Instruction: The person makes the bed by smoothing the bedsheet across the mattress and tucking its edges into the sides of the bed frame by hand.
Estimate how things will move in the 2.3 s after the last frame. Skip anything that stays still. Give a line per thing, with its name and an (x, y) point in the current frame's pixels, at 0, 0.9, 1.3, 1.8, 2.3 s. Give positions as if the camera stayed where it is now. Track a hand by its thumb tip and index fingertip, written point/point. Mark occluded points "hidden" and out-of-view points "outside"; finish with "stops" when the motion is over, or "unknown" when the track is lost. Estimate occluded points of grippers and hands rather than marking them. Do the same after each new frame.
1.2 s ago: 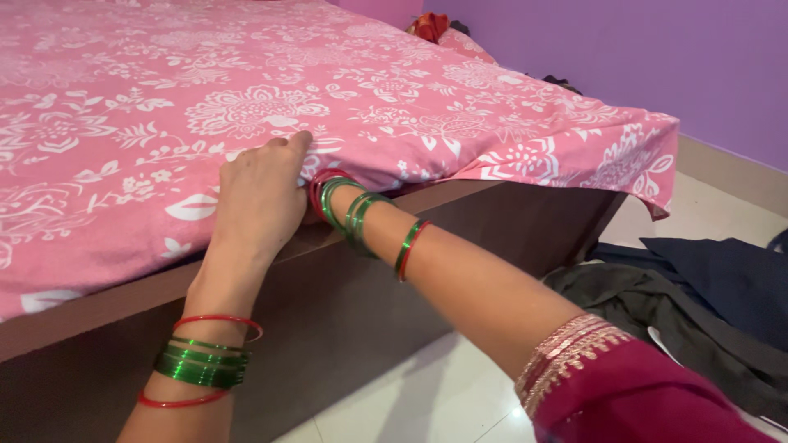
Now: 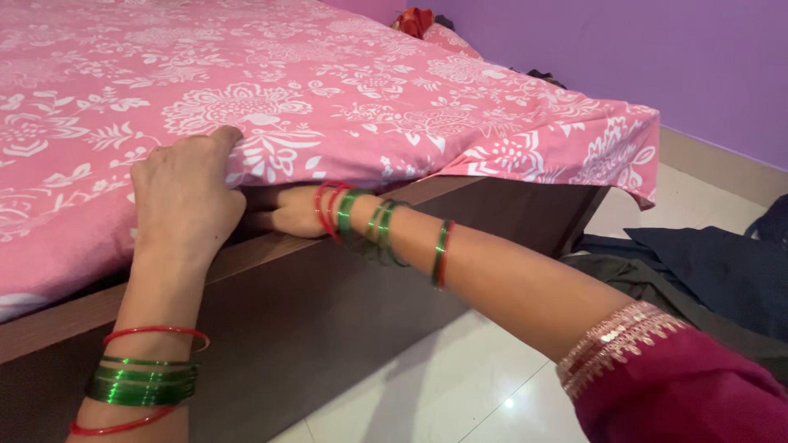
pink floral bedsheet: (259, 108) (240, 104) (254, 109) (283, 104) (292, 115)
left hand: (217, 189)/(234, 135) (199, 180)/(221, 135) (212, 180)/(236, 135) (236, 192)/(253, 140) (254, 178)/(275, 140)
right hand: (252, 219)/(244, 208) (222, 221)/(226, 213) (220, 222)/(223, 213) (227, 220)/(227, 211) (230, 224)/(230, 215)

